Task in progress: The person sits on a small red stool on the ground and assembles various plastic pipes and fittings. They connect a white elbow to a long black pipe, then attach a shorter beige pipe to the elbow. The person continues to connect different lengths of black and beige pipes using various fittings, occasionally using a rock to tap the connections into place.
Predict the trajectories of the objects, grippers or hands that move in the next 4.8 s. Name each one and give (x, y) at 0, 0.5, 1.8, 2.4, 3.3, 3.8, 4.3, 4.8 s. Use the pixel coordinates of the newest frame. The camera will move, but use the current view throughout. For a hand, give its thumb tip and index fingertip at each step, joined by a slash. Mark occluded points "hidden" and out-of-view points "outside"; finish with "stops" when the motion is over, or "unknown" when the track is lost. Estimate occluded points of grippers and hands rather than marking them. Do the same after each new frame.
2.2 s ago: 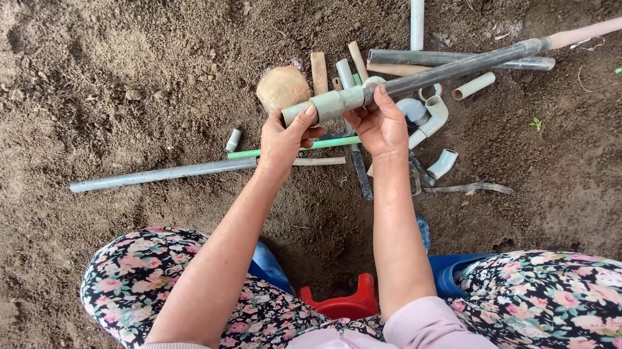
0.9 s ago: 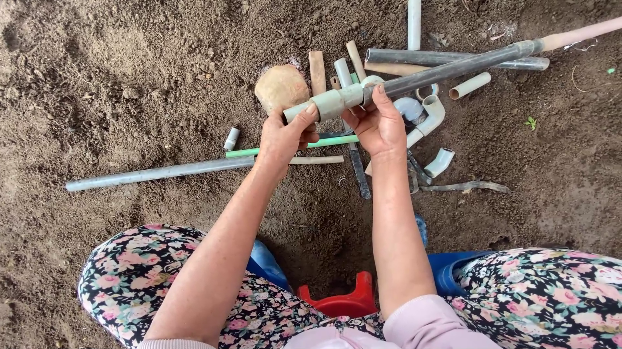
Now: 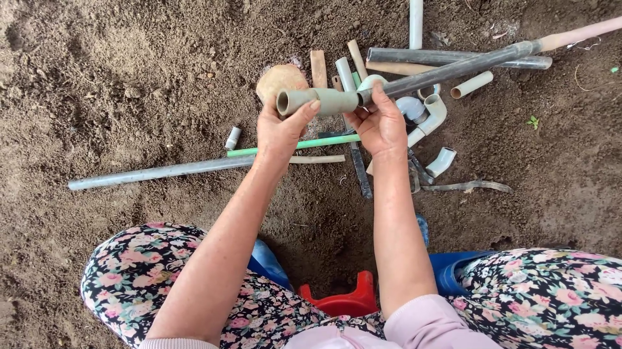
long black pipe with pinkish extension: (520, 49) (517, 54) (501, 64) stops
pale green stepped pipe coupling: (318, 102) (313, 136) (327, 196) stops
short light grey pipe: (345, 75) (345, 75) (345, 75) (345, 75) (348, 65) (289, 117) (292, 123) (294, 122)
short green pipe piece: (357, 80) (357, 80) (357, 80) (357, 80) (361, 68) (315, 109) (328, 113) (320, 136)
left hand: (319, 102)/(300, 100) (336, 134)/(314, 125) (332, 178)/(325, 158) (333, 177)/(325, 156) (331, 178)/(324, 156) (311, 109)/(287, 98) (298, 114)/(279, 104) (302, 119)/(288, 101)
right hand: (377, 86)/(370, 89) (383, 88)/(372, 92) (374, 115)/(374, 113) (361, 94)/(359, 94) (349, 89)/(361, 77) (309, 136)/(306, 102) (337, 112)/(338, 108) (336, 115)/(336, 95)

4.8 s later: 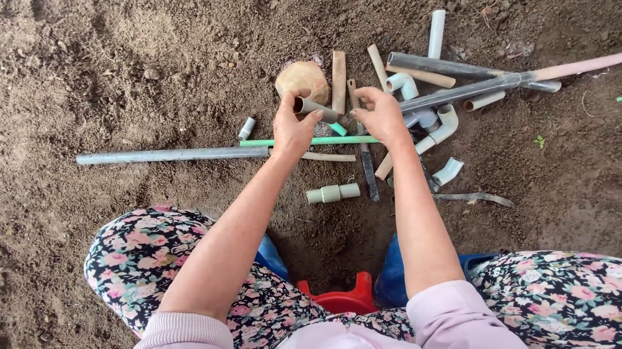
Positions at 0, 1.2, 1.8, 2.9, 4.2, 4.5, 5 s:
long black pipe with pinkish extension: (515, 80) (520, 74) (525, 74) (510, 64) (510, 64) (510, 64) (519, 60)
short light grey pipe: (317, 111) (324, 116) (330, 111) stops
long blue-grey pipe with beige end: (217, 153) (217, 153) (217, 153) (217, 153) (230, 151) (206, 176) (187, 188)
left hand: (320, 111)/(308, 93) (320, 116)/(310, 110) (326, 111)/(316, 109) (314, 102)/(302, 97) (302, 142)/(295, 141) (299, 132)/(290, 137) (305, 145)/(295, 148)
right hand: (353, 112)/(354, 92) (373, 92)/(374, 102) (379, 85)/(373, 92) (354, 137)/(360, 143) (350, 141)/(350, 133) (406, 100)/(395, 114) (378, 94)/(378, 108)

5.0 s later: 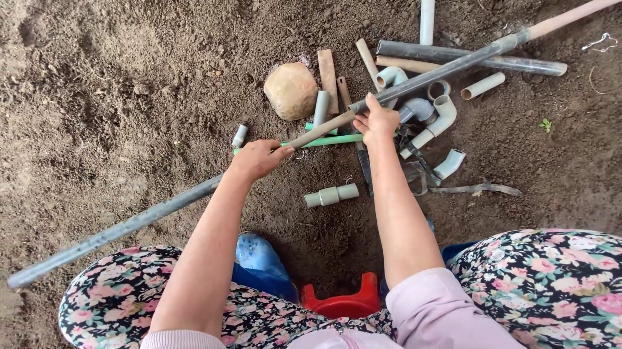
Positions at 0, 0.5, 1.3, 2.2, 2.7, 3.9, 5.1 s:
long blue-grey pipe with beige end: (187, 198) (196, 193) (211, 185) (123, 218) stops
medium beige pipe with reddish end: (408, 65) (408, 65) (412, 62) (301, 36) (244, 30) (336, 29) (337, 45)
left hand: (293, 148)/(286, 152) (297, 147)/(291, 153) (290, 165)/(283, 166) (308, 65)/(312, 82) outside/(259, 4) (363, 53)/(356, 42) (358, 82)/(348, 62)
right hand: (368, 92)/(372, 105) (380, 108)/(388, 113) (433, 77)/(434, 70) (311, 80)/(313, 53) (258, 14)/(272, 3) (328, 44)/(339, 49) (318, 63)/(329, 67)

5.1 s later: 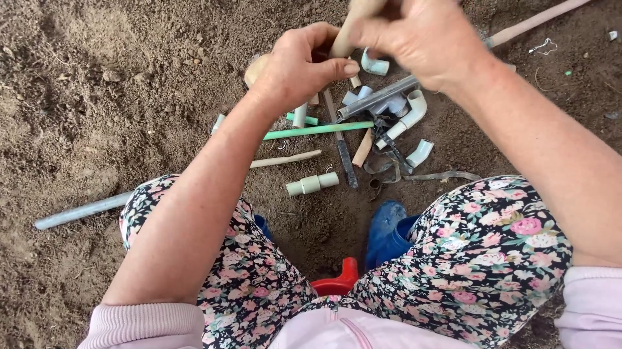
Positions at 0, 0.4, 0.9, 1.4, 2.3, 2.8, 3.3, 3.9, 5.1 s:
long black pipe with pinkish extension: (484, 45) (484, 45) (484, 45) (484, 45) (484, 45) (484, 45) (484, 45) (479, 60) (480, 38)
medium beige pipe with reddish end: (356, 21) (360, 21) (348, 40) (343, 42) hidden hidden (310, 70) (280, 105) (288, 111)
left hand: (359, 64)/(348, 47) (367, 61)/(333, 60) (357, 61)/(348, 40) (364, 49)/(350, 43) (344, 40)/(335, 52) (349, 29)/(348, 42) (319, 71)/(307, 82) (298, 112)/(288, 106) (311, 105)/(311, 108)
right hand: (329, 41)/(340, 45) (335, 42)/(345, 49) (338, 41)/(346, 38) (328, 46)/(333, 37) (340, 94)/(345, 93) (322, 57)/(328, 61) unknown

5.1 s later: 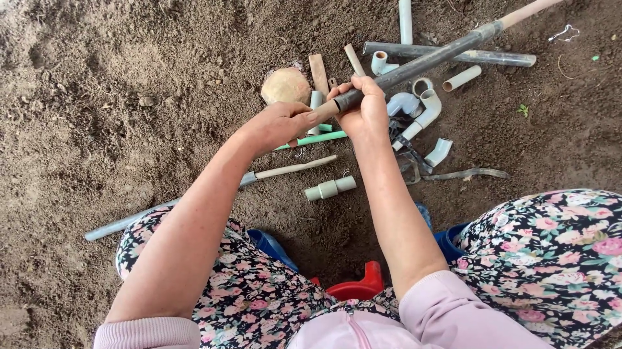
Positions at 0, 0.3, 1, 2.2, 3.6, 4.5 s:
long black pipe with pinkish extension: (487, 32) (488, 31) (491, 36) (477, 35) (474, 26) (492, 12)
medium beige pipe with reddish end: (296, 123) (299, 125) (292, 135) (297, 129) (297, 134) (306, 115)
left hand: (317, 116)/(318, 117) (324, 113)/(318, 116) (327, 121)/(310, 124) (326, 108)/(325, 112) (336, 123)/(327, 107) (320, 120)/(308, 106)
right hand: (352, 75)/(352, 85) (353, 77)/(353, 87) (351, 83)/(352, 93) (351, 81)/(351, 90) (353, 78)/(353, 87) (345, 92)/(352, 98)

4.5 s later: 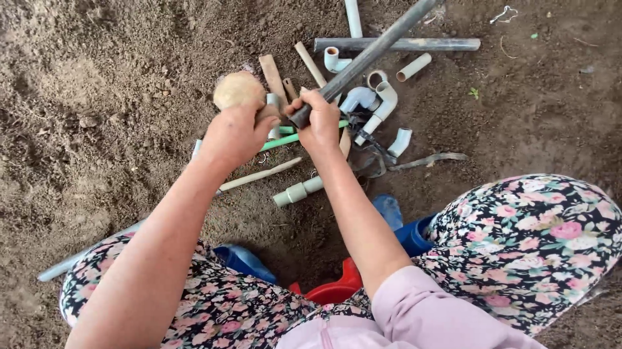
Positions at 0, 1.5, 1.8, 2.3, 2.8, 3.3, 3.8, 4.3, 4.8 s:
long black pipe with pinkish extension: (424, 6) outside outside outside outside outside outside outside outside
medium beige pipe with reddish end: (260, 118) (276, 65) (289, 67) (301, 78) (309, 91) (299, 106) (289, 98) (244, 86) (212, 94)
left hand: (276, 122)/(263, 109) (295, 73)/(289, 61) (300, 75)/(290, 58) (309, 89)/(294, 77) (321, 104)/(304, 83) (310, 123)/(295, 105) (303, 117)/(282, 88) (267, 108)/(250, 72) (238, 109)/(222, 82)
right hand: (300, 90)/(308, 96) outside outside outside (529, 248)/(521, 253) outside outside (434, 116)/(444, 121) (357, 76)/(359, 96)

